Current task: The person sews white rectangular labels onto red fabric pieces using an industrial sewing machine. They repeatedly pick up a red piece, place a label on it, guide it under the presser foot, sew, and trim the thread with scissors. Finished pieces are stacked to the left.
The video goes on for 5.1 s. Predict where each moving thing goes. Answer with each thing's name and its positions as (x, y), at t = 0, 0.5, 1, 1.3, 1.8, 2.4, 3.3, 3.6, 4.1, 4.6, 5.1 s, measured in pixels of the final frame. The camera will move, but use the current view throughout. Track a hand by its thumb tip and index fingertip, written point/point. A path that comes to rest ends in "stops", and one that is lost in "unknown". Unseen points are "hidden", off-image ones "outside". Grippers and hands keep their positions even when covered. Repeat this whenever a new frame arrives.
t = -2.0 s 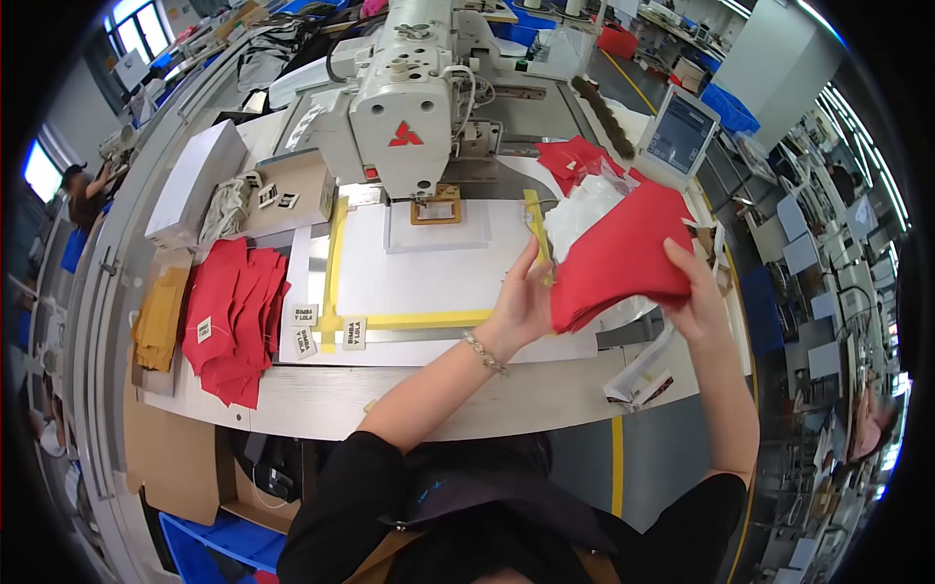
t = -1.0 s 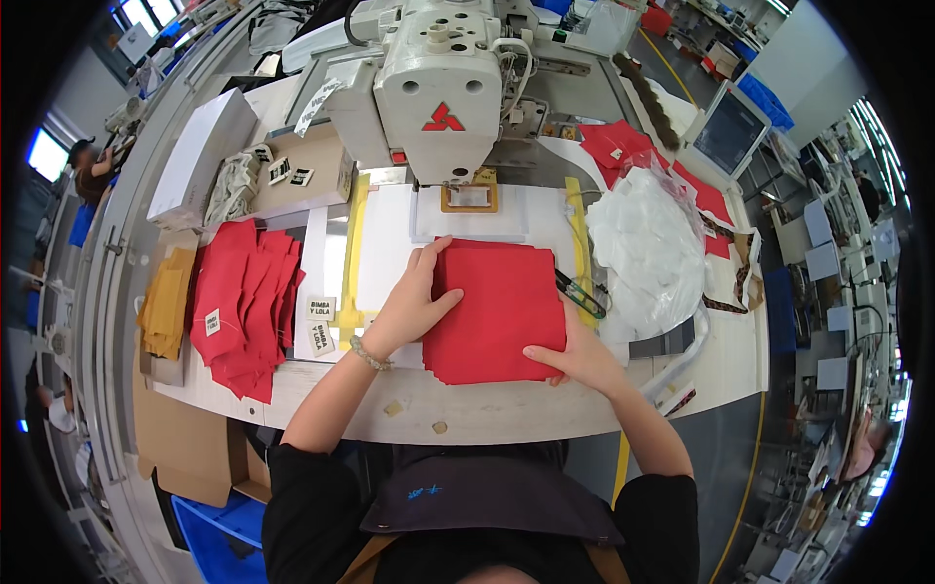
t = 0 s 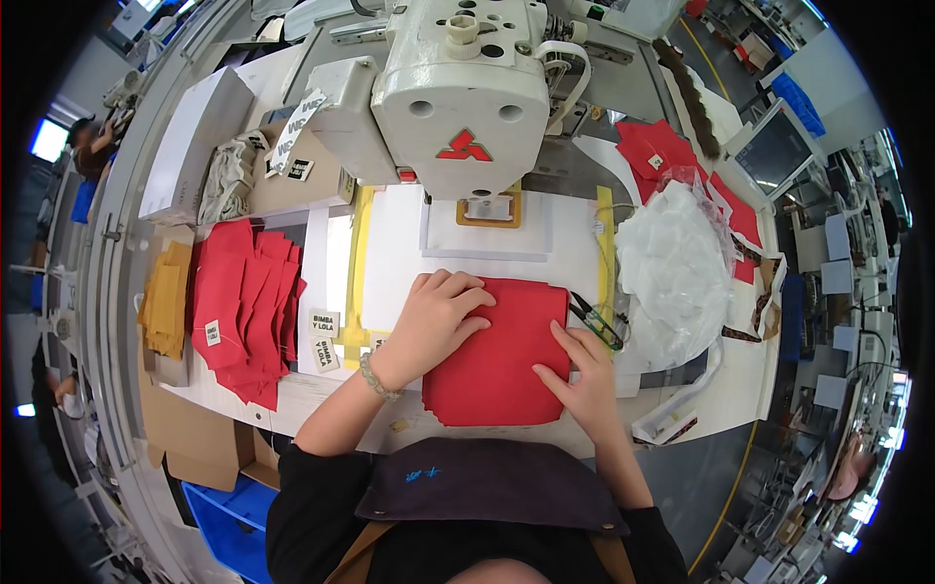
red fabric piece: hidden hidden hidden hidden hidden (518, 361) (559, 307) (584, 259) (571, 219) (572, 222) (534, 218)
green and black thread snips: (596, 323) (584, 322) hidden hidden hidden (604, 341) stops
left hand: (481, 323)/(488, 304) (484, 314)/(482, 310) (481, 315)/(488, 296) (482, 314)/(491, 291) (481, 313)/(482, 307) (472, 328)/(484, 326) (515, 353)/(538, 334) (524, 292)/(541, 276) (508, 264)/(520, 253) (507, 266)/(521, 255) (475, 258)/(489, 246)
right hand: (541, 367)/(554, 326) (584, 331)/(587, 306) (564, 342)/(570, 317) (549, 329)/(561, 293) (547, 327)/(553, 300) (553, 379)/(589, 341) (585, 350)/(600, 284) (608, 298)/(625, 231) (600, 244)/(603, 181) (609, 246)/(618, 198) (579, 223)/(586, 186)

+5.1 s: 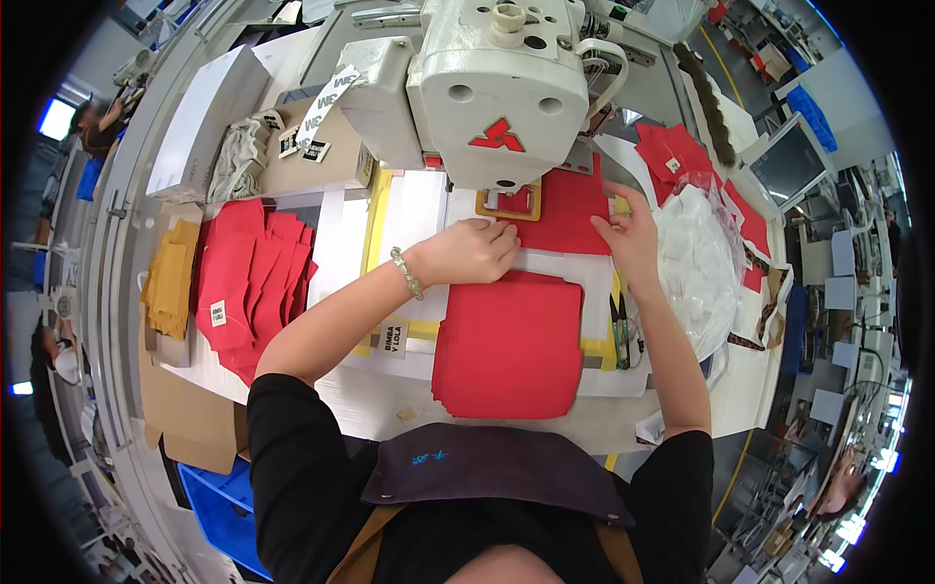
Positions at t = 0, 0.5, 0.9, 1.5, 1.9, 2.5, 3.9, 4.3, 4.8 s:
red fabric piece: (552, 213) (508, 210) stops
white rectangular printed label: (393, 337) (393, 337) (393, 337) (393, 337) (393, 337) (393, 337) (497, 246) (507, 206) (509, 204)
left hand: (492, 250)/(507, 238) (446, 241)/(463, 227) (451, 246)/(448, 226) (451, 248)/(446, 235) (443, 248)/(442, 242) (432, 246)/(436, 241) (468, 270)/(489, 259) (478, 236)/(492, 225) (495, 246)/(501, 224)
right hand: (596, 221)/(606, 185) (552, 218)/(550, 204) (578, 233)/(567, 219) (580, 242)/(564, 228) (570, 246)/(562, 235) (570, 245)/(563, 237) (508, 237)/(512, 221) (515, 203)/(515, 201) (518, 198)/(517, 198)

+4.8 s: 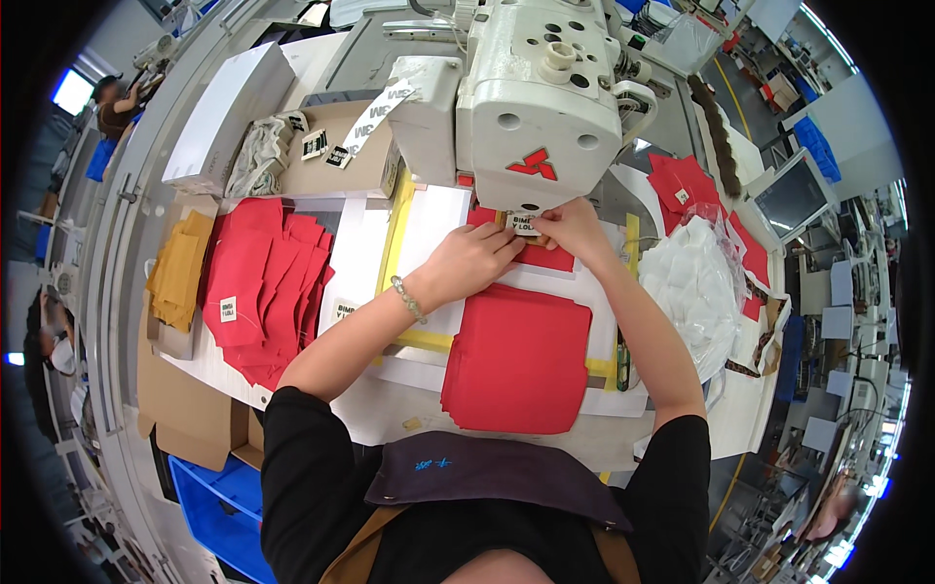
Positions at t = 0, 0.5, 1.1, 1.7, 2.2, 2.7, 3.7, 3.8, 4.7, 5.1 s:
red fabric piece: (522, 237) (522, 237) (519, 236) (518, 238) (528, 234) (529, 236) (511, 222) (510, 222) (501, 228) (495, 230)
white rectangular printed label: (524, 225) (526, 224) (524, 225) (525, 223) (530, 224) (528, 227) hidden hidden (503, 221) (503, 221)
left hand: (509, 265)/(516, 244) (509, 269)/(518, 238) (503, 272)/(508, 222) (501, 270)/(496, 209) (512, 267)/(494, 208) (512, 267)/(493, 212) (498, 251)/(491, 201) (498, 249)/(492, 201) (481, 259)/(469, 205) (474, 253)/(483, 229)
right hand: (533, 220)/(531, 219) (530, 220)/(534, 221) (535, 260)/(531, 236) (527, 261)/(516, 234) (546, 262)/(530, 234) (544, 263)/(527, 233) (541, 244)/(525, 216) (541, 243)/(524, 216) (535, 261)/(525, 246) (527, 259)/(519, 248)

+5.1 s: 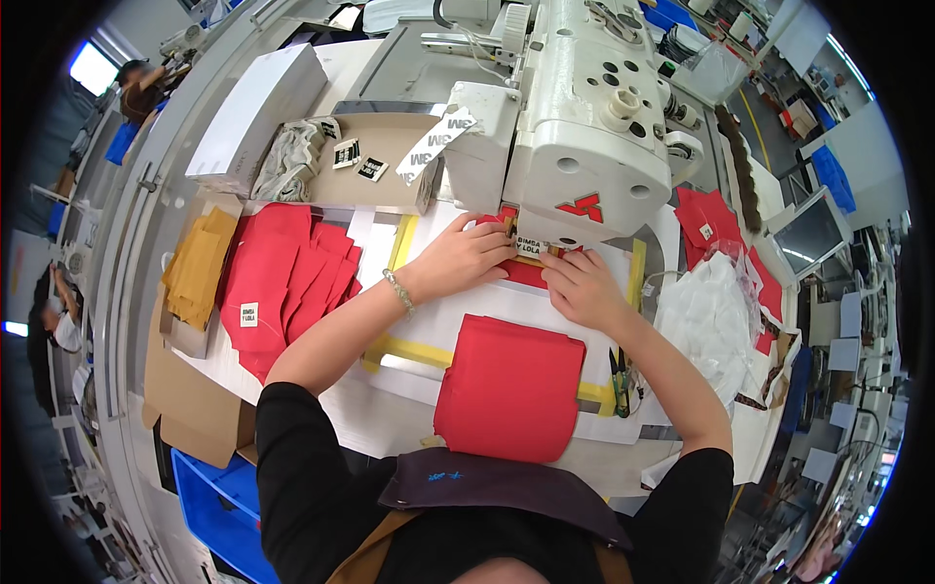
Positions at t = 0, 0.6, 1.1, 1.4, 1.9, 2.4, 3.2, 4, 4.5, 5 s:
red fabric piece: (526, 257) (536, 264) (530, 265) (533, 265) (531, 269) (537, 252) (539, 251) (558, 257) (546, 288) (545, 289)
white rectangular printed label: (530, 247) hidden hidden hidden hidden hidden hidden (553, 252) (540, 297) (542, 296)
green and black thread snips: (619, 383) (619, 383) (619, 383) (619, 383) (619, 383) (619, 383) (619, 383) (619, 383) (632, 380) (641, 378)
left hand: (502, 277)/(512, 254) (514, 269)/(533, 265) (506, 263)/(524, 258) (504, 263)/(533, 256) (496, 265)/(528, 258) (496, 249)/(508, 245) (488, 257)/(496, 232) (508, 281)/(514, 267) (487, 333)/(505, 322) (488, 336)/(509, 323)
right hand: (554, 286)/(547, 276) (570, 283)/(563, 273) (564, 282)/(553, 268) (561, 283)/(553, 271) (553, 290)/(548, 275) (558, 277)/(554, 266) (583, 289)/(580, 277) (592, 284)/(596, 282) (586, 343)/(580, 333) (627, 388)/(650, 377)

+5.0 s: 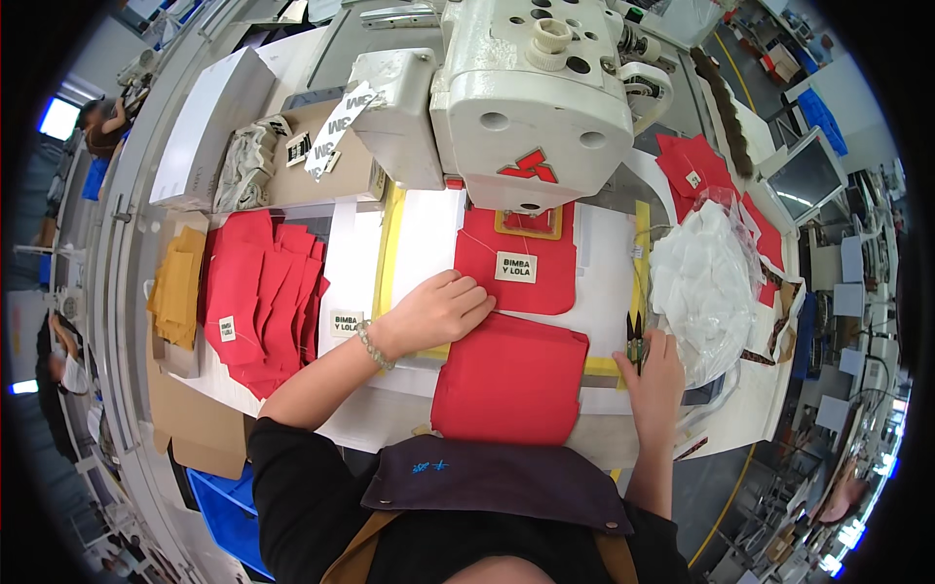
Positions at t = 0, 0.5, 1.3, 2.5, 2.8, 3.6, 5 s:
red fabric piece: (516, 260) (518, 260) (451, 285) (301, 256) (243, 280) (242, 289) (242, 289)
white rectangular printed label: (516, 267) (518, 266) (472, 302) (299, 278) (237, 312) (240, 319) (240, 319)
green and black thread snips: (636, 343) (618, 355) (546, 255) (607, 282) (624, 307) (613, 331) (613, 331)
left hand: (466, 315)/(487, 298) (463, 314)/(487, 296) (452, 367)/(471, 353) (265, 273)/(264, 277) (204, 319)/(192, 313) (476, 285)/(496, 267) (508, 283)/(519, 264)
right hand: (623, 353)/(646, 340) (618, 373)/(633, 364) (557, 265)/(547, 242) (601, 286)/(610, 265) (614, 312)/(628, 292) (667, 282)/(668, 282) (549, 287)/(538, 268)

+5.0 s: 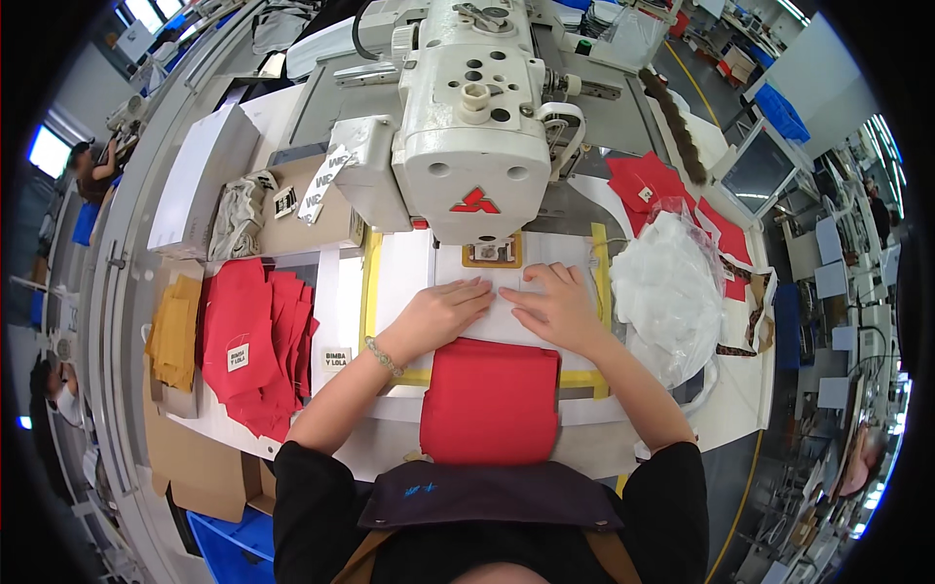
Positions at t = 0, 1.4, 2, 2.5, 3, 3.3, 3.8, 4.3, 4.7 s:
thin white backing piece: (498, 302) (501, 264) (496, 255) stops
red fabric piece: hidden hidden hidden hidden hidden (489, 399) (495, 400) (509, 405) (573, 319)
left hand: (482, 312)/(490, 294) (501, 314)/(509, 270) (513, 304)/(511, 256) (459, 310)/(476, 273) (376, 371)/(372, 364) (470, 384)/(466, 376) (459, 399)/(460, 393) (478, 406)/(483, 406) (520, 351)/(523, 314)
right hand: (520, 312)/(508, 296) (531, 288)/(521, 268) (530, 288)/(521, 268) (552, 333)/(558, 299) (567, 355)/(570, 334) (542, 384)/(542, 362) (546, 392)/(544, 369) (533, 414)/(539, 373) (591, 285)/(597, 268)

